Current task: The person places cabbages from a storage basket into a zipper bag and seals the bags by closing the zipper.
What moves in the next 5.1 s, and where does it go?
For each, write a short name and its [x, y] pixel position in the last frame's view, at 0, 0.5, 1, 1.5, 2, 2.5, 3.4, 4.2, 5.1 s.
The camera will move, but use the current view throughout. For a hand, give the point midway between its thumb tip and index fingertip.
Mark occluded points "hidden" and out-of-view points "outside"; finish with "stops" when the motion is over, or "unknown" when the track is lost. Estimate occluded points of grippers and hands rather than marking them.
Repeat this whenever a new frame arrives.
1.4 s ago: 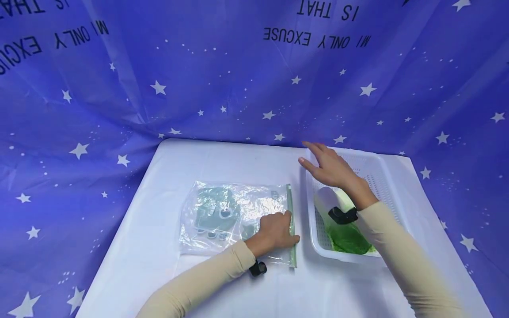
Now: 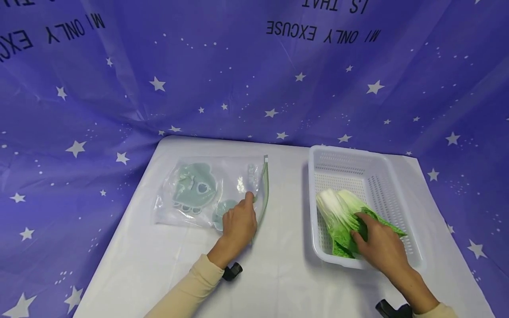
clear zipper bag with green seal: [212, 193] [217, 208] [215, 202] [216, 208] [216, 206] [214, 205] [213, 210] [234, 185] [249, 164]
green and white cabbage: [337, 223] [337, 223] [337, 223] [337, 223] [335, 221] [344, 211] [273, 237] [267, 210] [273, 195]
left hand: [249, 207] [258, 214] [244, 204] [251, 210] [252, 208] [251, 205] [256, 213] [262, 224] [271, 242]
right hand: [354, 224] [268, 243] [268, 255] [294, 231] [342, 227] [355, 213] [275, 222] [280, 206] [282, 201]

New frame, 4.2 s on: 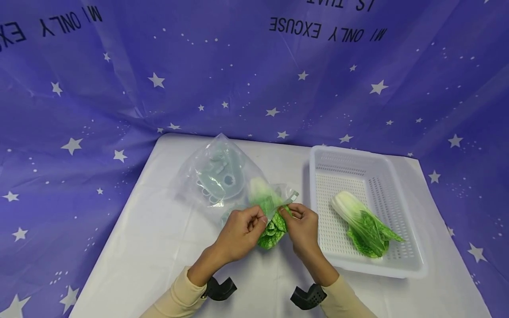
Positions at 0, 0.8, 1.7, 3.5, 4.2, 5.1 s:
clear zipper bag with green seal: [235, 185] [250, 164] [209, 195] [219, 181] [231, 197] [234, 197]
green and white cabbage: [268, 212] [274, 196] [235, 206] [211, 185] [214, 193] [214, 193]
green and white cabbage: [363, 224] [363, 224] [363, 224] hidden [357, 221] [358, 214]
left hand: [263, 226] [271, 245] [230, 184] [206, 149] [256, 204] [258, 202]
right hand: [281, 208] [283, 202] [270, 208] [289, 182] [346, 206] [374, 214]

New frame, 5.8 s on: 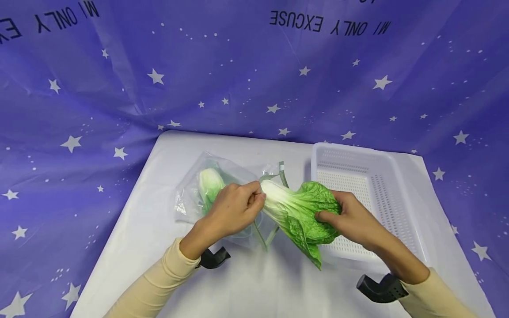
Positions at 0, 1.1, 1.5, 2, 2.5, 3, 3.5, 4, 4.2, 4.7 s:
clear zipper bag with green seal: [228, 194] [222, 197] [223, 193] [246, 189] [282, 185] [290, 179] [246, 192] [271, 194] [267, 200] hidden
green and white cabbage: [215, 193] [215, 193] [208, 189] [241, 206] [274, 213] [293, 190] [240, 220] [265, 237] [260, 250] hidden
green and white cabbage: [301, 215] [257, 212] [243, 199] [245, 183] [284, 195] [282, 197] [243, 200] [277, 198] [275, 209] hidden
left hand: [256, 199] [254, 200] [240, 184] [200, 165] [206, 158] [233, 158] [208, 140] [198, 135] [211, 146] unknown
right hand: [315, 214] [265, 204] [280, 218] [290, 159] [295, 132] [316, 119] [290, 231] [344, 164] [337, 152] unknown

